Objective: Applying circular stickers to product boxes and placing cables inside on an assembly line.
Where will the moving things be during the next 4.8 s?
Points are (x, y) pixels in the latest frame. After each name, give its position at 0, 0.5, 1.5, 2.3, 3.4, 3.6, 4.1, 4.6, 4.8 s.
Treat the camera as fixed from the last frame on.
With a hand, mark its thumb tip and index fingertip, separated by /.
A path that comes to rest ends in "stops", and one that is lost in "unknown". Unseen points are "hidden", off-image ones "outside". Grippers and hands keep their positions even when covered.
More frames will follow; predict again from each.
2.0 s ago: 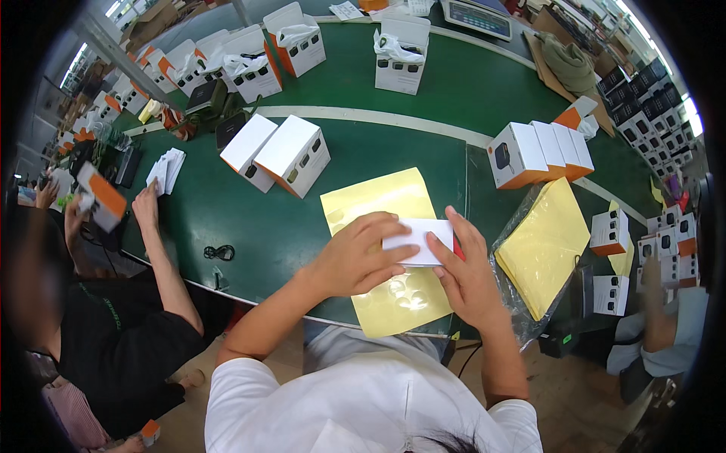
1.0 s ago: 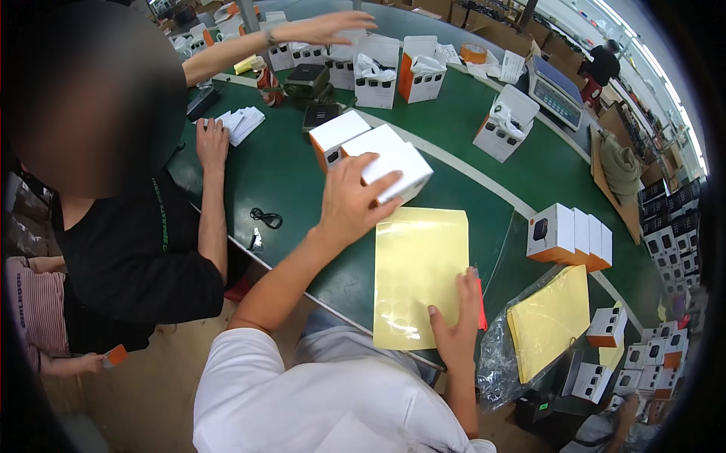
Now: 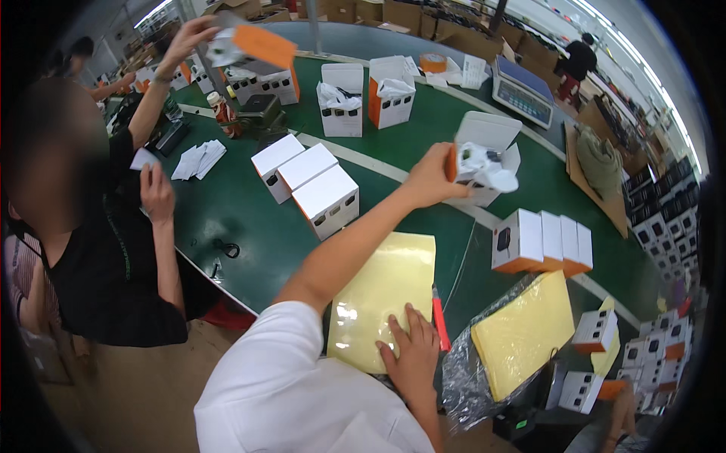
white and orange product box: (482, 166) (364, 314) (383, 301) (365, 309) (364, 313) (366, 312) (371, 310) (353, 268) (340, 246)
left hand: (469, 194)/(456, 149) (361, 327)/(354, 253) (384, 323)/(387, 314) (358, 305)/(381, 287) (353, 323)/(377, 314) (357, 331)/(373, 317) (359, 334)/(375, 319) (353, 297)/(357, 273) (342, 264)/(343, 240)
right hand: (383, 343)/(395, 319) (392, 335)/(429, 312) (392, 337)/(405, 315) (398, 328)/(418, 300) (391, 336)/(396, 311) (384, 346)/(383, 331) (380, 343)/(385, 328) (448, 326)/(461, 314) (449, 319)/(459, 312)

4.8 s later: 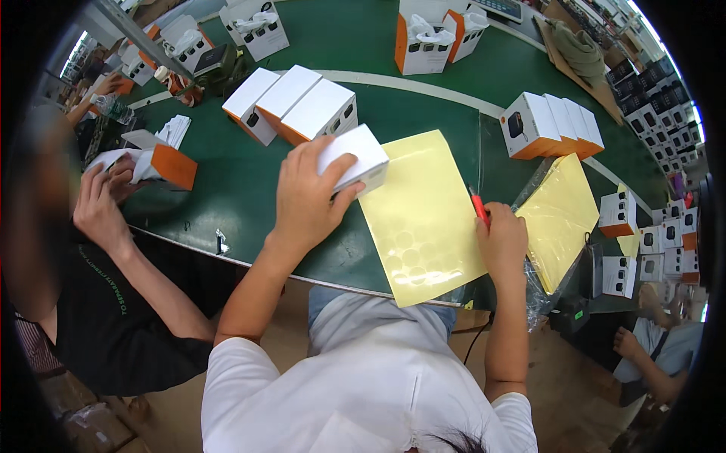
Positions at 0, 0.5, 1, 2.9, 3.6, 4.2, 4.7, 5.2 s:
white and orange product box: (353, 162) (348, 150) (349, 144) (349, 144) (371, 153) (370, 155) (372, 154) (370, 145)
red utility knife: (480, 210) (450, 274) (480, 287) (509, 242) (416, 177) (409, 161) (403, 173) (467, 217)
yellow sticker sheet: (422, 220) (422, 220) (418, 242) (438, 230) stops
left hand: (357, 186)/(352, 159) (358, 175)/(349, 147) (423, 275)/(449, 241) (431, 239)/(448, 200) (369, 187)/(374, 164) (382, 176)/(365, 152) (380, 181)/(373, 164) (375, 177)/(378, 168)
right hand: (481, 219)/(488, 210) (456, 285)/(460, 274) (482, 294)/(480, 281) (490, 246)/(498, 244) (397, 178)/(407, 172) (396, 171)/(412, 162) (406, 174)/(390, 161) (483, 229)/(471, 208)

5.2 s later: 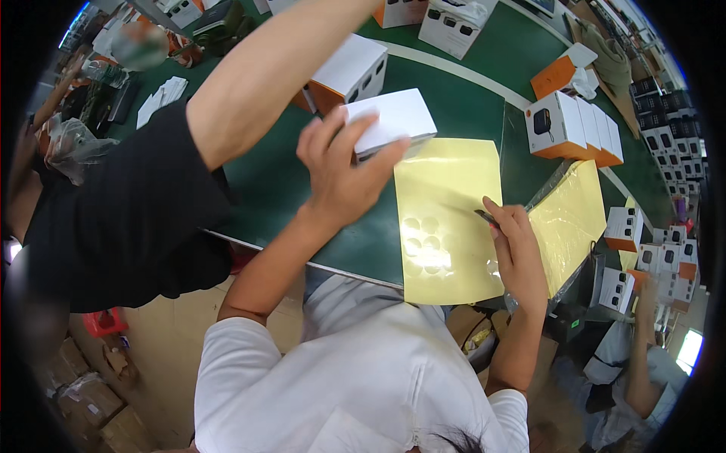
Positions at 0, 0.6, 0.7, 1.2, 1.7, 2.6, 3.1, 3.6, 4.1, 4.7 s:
white and orange product box: (349, 72) (349, 72) (349, 72) (349, 72) (349, 72) (349, 72) (349, 72) (349, 72) (349, 72) (404, 78)
white and orange product box: (391, 125) (383, 129) (383, 129) (383, 129) (394, 127) (418, 191) (416, 197) (499, 88) (549, 116) (549, 116)
red utility knife: (492, 221) (458, 229) (455, 230) (461, 236) (504, 241) (488, 227) (481, 225) (504, 248) (489, 247) (487, 244)
left hand: (395, 161)/(400, 153) (432, 253)/(453, 204) (433, 254)/(453, 206) (431, 253)/(454, 207) (406, 161)/(411, 114) (376, 154)/(394, 139) (382, 163)/(400, 154) (508, 83)/(484, 49) (538, 131)/(539, 88) (399, 121)/(417, 95)
right hand: (499, 229)/(491, 206) (462, 233)/(459, 224) (460, 234)/(455, 225) (444, 232)/(456, 233) (482, 234)/(490, 233) (469, 221)/(479, 218) (444, 231)/(479, 223) (511, 242)/(519, 210) (500, 240)/(505, 207) (486, 233)/(489, 213)

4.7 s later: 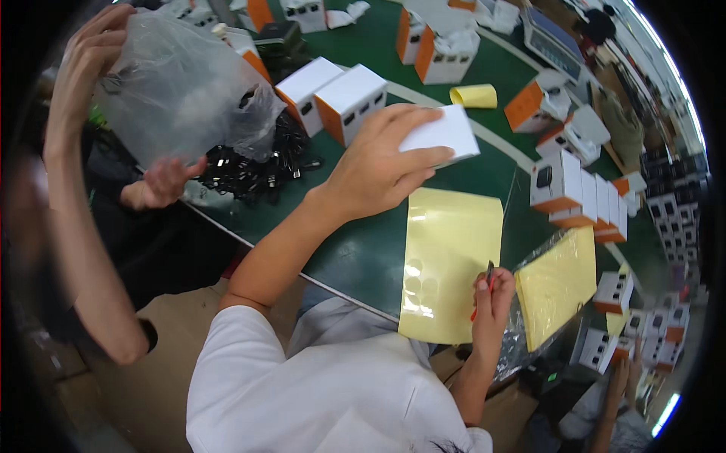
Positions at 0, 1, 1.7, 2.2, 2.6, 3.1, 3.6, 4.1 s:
white and orange product box: (440, 136) (459, 177) (459, 177) (462, 178) (461, 179) (463, 177) (461, 179) (444, 157)
red utility knife: (483, 291) (454, 289) (480, 299) (505, 241) (499, 217) (531, 201) (490, 215) (476, 207)
left hand: (429, 172)/(449, 153) (428, 306)/(463, 255) (426, 305)/(464, 254) (442, 194)/(457, 183) (458, 209)/(456, 185) (462, 194)/(454, 182) (459, 197)/(458, 185) (441, 175)/(457, 163)
right hand: (484, 281)/(490, 264) (460, 292)/(458, 288) (462, 295)/(475, 296) (481, 228)/(492, 232) (478, 201)/(490, 205) (520, 193)/(528, 194) (476, 199)/(477, 186) (478, 233)/(486, 213)

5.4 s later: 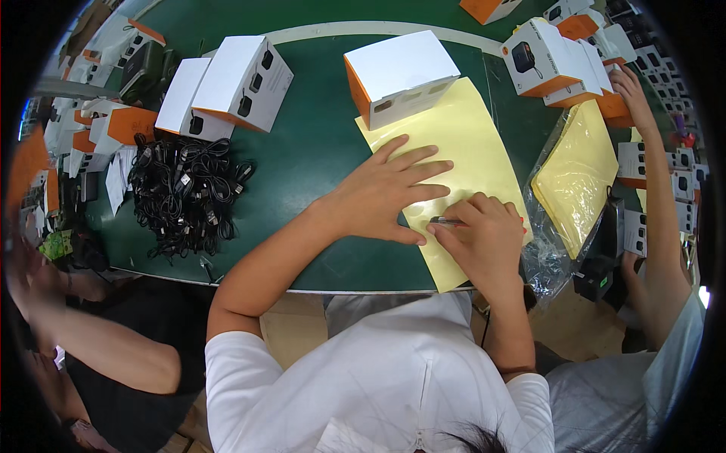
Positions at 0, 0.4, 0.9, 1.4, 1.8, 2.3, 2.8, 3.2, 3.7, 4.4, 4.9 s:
white and orange product box: (400, 77) (400, 77) (397, 81) (396, 137) (400, 148) (417, 41) (512, 45) (518, 47) stops
white and orange product box: (243, 83) (243, 83) (243, 83) (243, 83) (243, 83) (243, 83) (243, 83) (259, 85) (431, 88) (413, 88) (413, 88)
red utility knife: (451, 222) (464, 228) (519, 220) (507, 189) (495, 182) (493, 202) (498, 209) (489, 213) (503, 210) (444, 198) (450, 200)
left hand: (422, 240)/(446, 193) (424, 241)/(442, 190) (402, 93)/(409, 49) (350, 111)/(369, 89) (356, 123)/(371, 97) (400, 22)/outside (548, 52)/(512, 22) (268, 96)/(255, 56) (419, 106)/(451, 81) (426, 221)/(435, 161) (432, 229)/(437, 163)
right hand: (444, 227)/(453, 220) (446, 230)/(461, 226) (489, 212)/(501, 211) (470, 179)/(485, 176) (452, 186)/(494, 183) (511, 161)/(499, 156) (508, 195)/(504, 163) (492, 198)/(490, 158) (499, 214)/(495, 196) (459, 204)/(447, 194) (434, 203)/(450, 197)

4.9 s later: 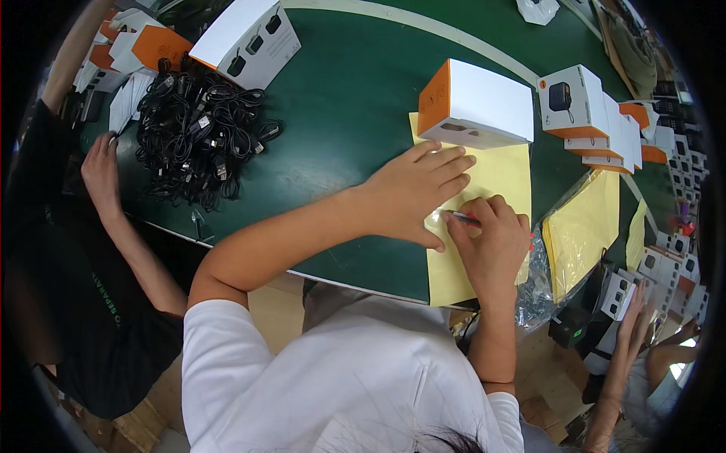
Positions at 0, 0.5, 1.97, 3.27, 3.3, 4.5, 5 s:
white and orange product box: (475, 105) (475, 105) (478, 103) (474, 100) (474, 100) (476, 105) (438, 132)
red utility knife: (467, 219) (525, 227) (511, 177) (461, 248) (461, 249) (531, 275) (540, 237)
left hand: (441, 241)/(465, 179) (435, 236)/(465, 182) (478, 125)/(480, 102) (427, 256)/(458, 225) (427, 256)/(458, 225) (487, 137)/(519, 115) (420, 93)/(439, 74)
right hand: (451, 217)/(468, 216) (493, 214)/(509, 215) (509, 146)/(510, 135) (475, 255)/(467, 248) (475, 255)/(468, 247) (507, 265)/(520, 264) (516, 223)/(526, 226)

